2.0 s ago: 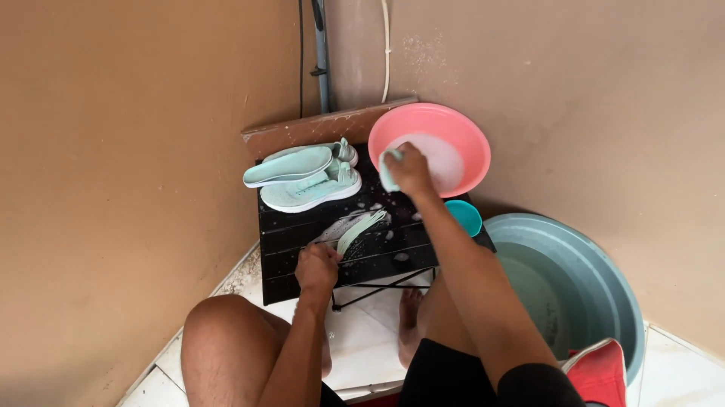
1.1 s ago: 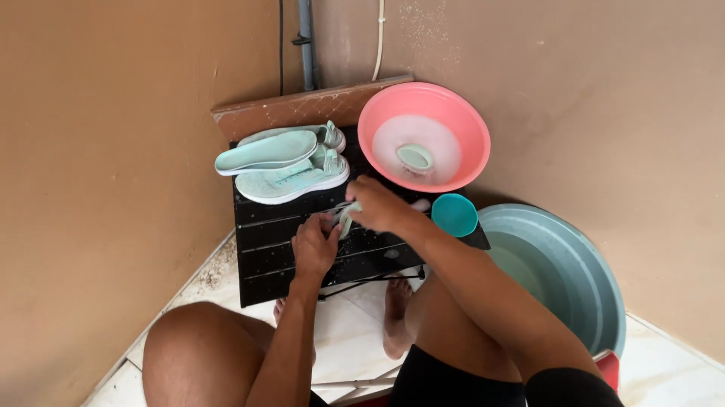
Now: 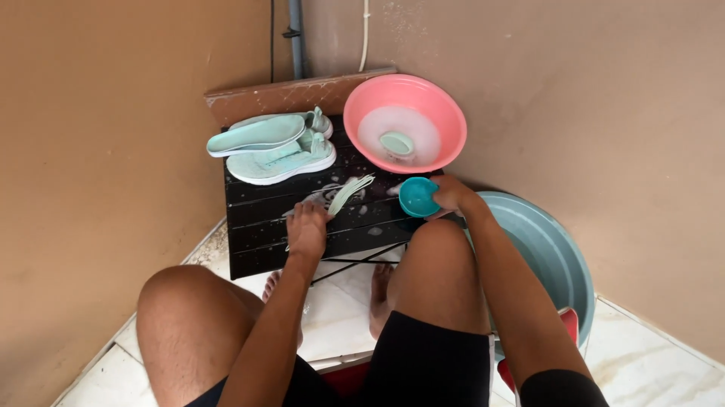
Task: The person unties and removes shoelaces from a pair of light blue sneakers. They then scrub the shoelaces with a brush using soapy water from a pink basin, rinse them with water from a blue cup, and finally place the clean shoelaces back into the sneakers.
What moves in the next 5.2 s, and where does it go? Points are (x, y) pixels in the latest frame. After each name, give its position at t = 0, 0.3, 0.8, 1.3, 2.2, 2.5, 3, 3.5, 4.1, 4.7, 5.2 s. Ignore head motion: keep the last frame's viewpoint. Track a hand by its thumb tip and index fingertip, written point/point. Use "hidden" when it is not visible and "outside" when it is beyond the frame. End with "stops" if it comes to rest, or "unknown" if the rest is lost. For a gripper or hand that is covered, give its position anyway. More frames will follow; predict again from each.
bundle of mint shoelaces: (343, 196) (340, 201) (326, 210) (333, 227) (326, 212) (330, 216) (329, 205) (335, 209) (342, 208) (319, 169) (320, 168)
blue plastic cup: (419, 197) (394, 198) (348, 175) (332, 167) (334, 157) (323, 165) (325, 158) (346, 158) (412, 191) (418, 194) (418, 194)
left hand: (333, 217)/(320, 215) (332, 215)/(321, 212) (307, 174)/(324, 189) (326, 182)/(327, 188) (322, 180)/(329, 187) (310, 179)/(324, 186) (325, 182)/(339, 180) (343, 187)/(346, 178) (346, 198)/(355, 201) (320, 169)/(333, 174) (325, 173)/(335, 179)
right hand: (430, 197)/(417, 188) (411, 202)/(392, 191) (375, 168)/(359, 150) (356, 165)/(346, 148) (357, 153)/(345, 131) (348, 160)/(331, 132) (352, 158)/(339, 123) (371, 158)/(366, 134) (420, 190)/(434, 190) (327, 179)/(314, 196) (311, 187)/(304, 189)

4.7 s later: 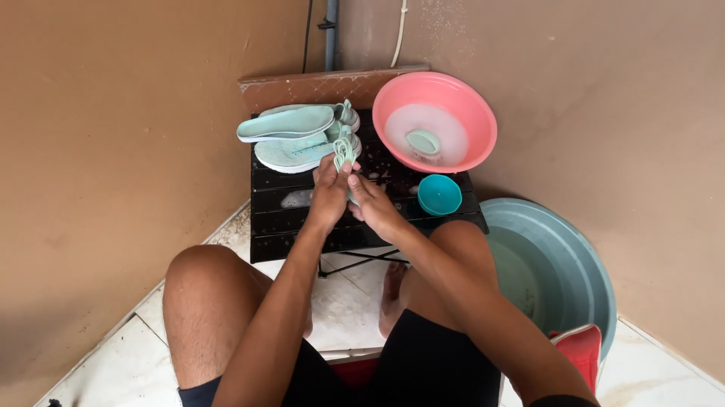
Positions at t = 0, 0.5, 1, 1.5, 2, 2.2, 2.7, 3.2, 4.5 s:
bundle of mint shoelaces: (344, 161) (345, 160) (324, 139) (302, 117) (290, 119) (284, 120) (266, 190) (305, 208) (302, 184)
pair of light blue insoles: (287, 123) (287, 123) (287, 123) (287, 123) (293, 128) (288, 128) (292, 155) (311, 171) (332, 180)
light blue sneaker: (302, 153) (302, 153) (302, 153) (302, 153) (312, 151) (309, 147) (344, 188) (349, 196) (360, 203)
light blue sneaker: (336, 114) (336, 114) (336, 114) (336, 114) (313, 105) (309, 101) (307, 193) (302, 222) (306, 206)
left hand: (345, 161)/(358, 166) (349, 165)/(359, 171) (324, 149)/(342, 177) (327, 99)/(319, 119) (303, 134)/(288, 118) (306, 132)/(280, 104) (290, 142)/(271, 158) (307, 163)/(302, 180) (324, 168)/(302, 163)
right hand: (351, 172)/(337, 188) (334, 178)/(327, 180) (330, 193)/(329, 201) (344, 161)/(339, 152) (332, 129)/(336, 127) (333, 130)/(332, 129) (324, 149)/(323, 151) (337, 140)/(331, 151) (352, 161)/(358, 154)

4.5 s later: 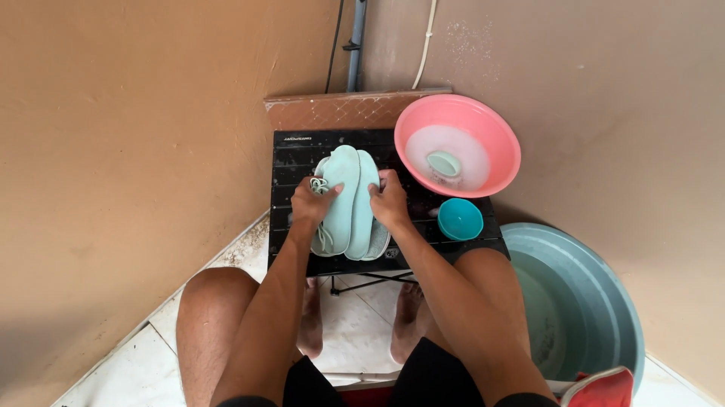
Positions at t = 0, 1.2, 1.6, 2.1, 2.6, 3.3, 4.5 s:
bundle of mint shoelaces: (321, 203) (313, 197) (315, 195) (317, 193) (320, 190) (345, 186) (357, 190)
pair of light blue insoles: (351, 201) (353, 196) (351, 196) (351, 196) (355, 185) (353, 178) (353, 178)
left hand: (344, 189)/(322, 182) (319, 191)/(307, 199) (318, 199)/(292, 198) (335, 189)/(320, 203) (336, 188)/(325, 187) (317, 137)/(330, 133) (347, 190)/(347, 182)
right hand: (372, 183)/(378, 176) (384, 194)/(388, 183) (381, 197)/(386, 194) (389, 176)/(386, 186) (377, 177)/(383, 179) (347, 186)/(345, 162) (374, 190)/(372, 184)

